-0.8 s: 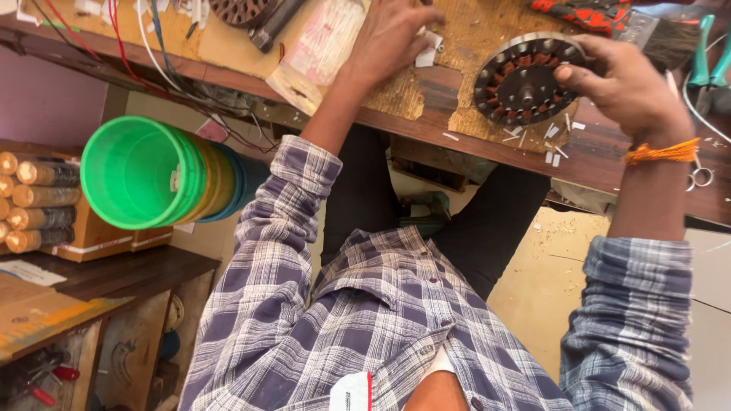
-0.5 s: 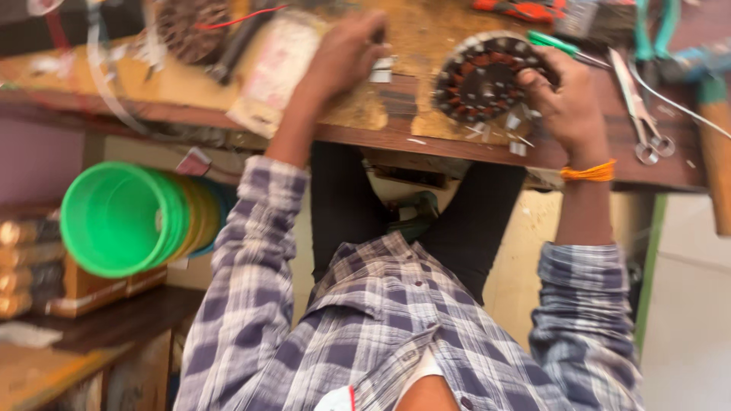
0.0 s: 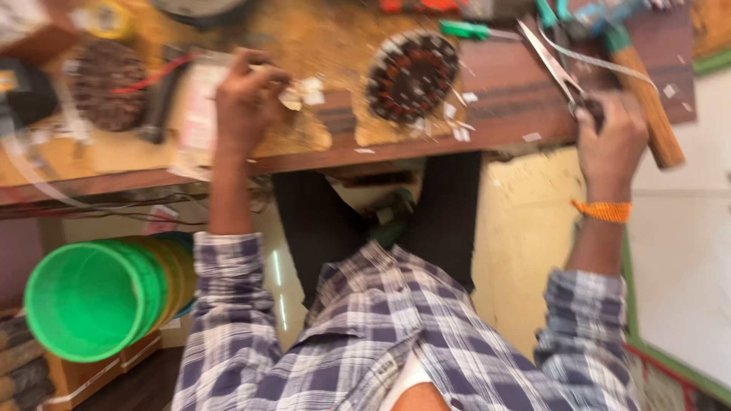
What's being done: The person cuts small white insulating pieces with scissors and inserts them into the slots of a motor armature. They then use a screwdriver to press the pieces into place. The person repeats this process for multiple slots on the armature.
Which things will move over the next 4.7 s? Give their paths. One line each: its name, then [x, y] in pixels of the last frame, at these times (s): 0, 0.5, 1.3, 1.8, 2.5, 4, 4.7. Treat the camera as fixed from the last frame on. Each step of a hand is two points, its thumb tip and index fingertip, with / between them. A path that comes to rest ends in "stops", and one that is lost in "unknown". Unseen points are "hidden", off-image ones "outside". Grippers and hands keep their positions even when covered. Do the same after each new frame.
steel scissors: [568, 85] [563, 95] [539, 174] [439, 199] [435, 200] [439, 192] [439, 189]
small white insulating piece: hidden [246, 94] [379, 125] [427, 164] [428, 169] [430, 164] [426, 161]
left hand: [284, 84]/[284, 74] [265, 74]/[256, 69] [373, 121]/[380, 112] [420, 158]/[421, 152] [424, 159]/[427, 155] [426, 153]/[426, 152] [423, 150]/[423, 152]
right hand: [586, 112]/[592, 101] [566, 141]/[581, 119] [483, 186]/[486, 170] [440, 266]/[411, 226] [442, 273]/[412, 233] [443, 269]/[423, 228] [441, 259]/[428, 234]

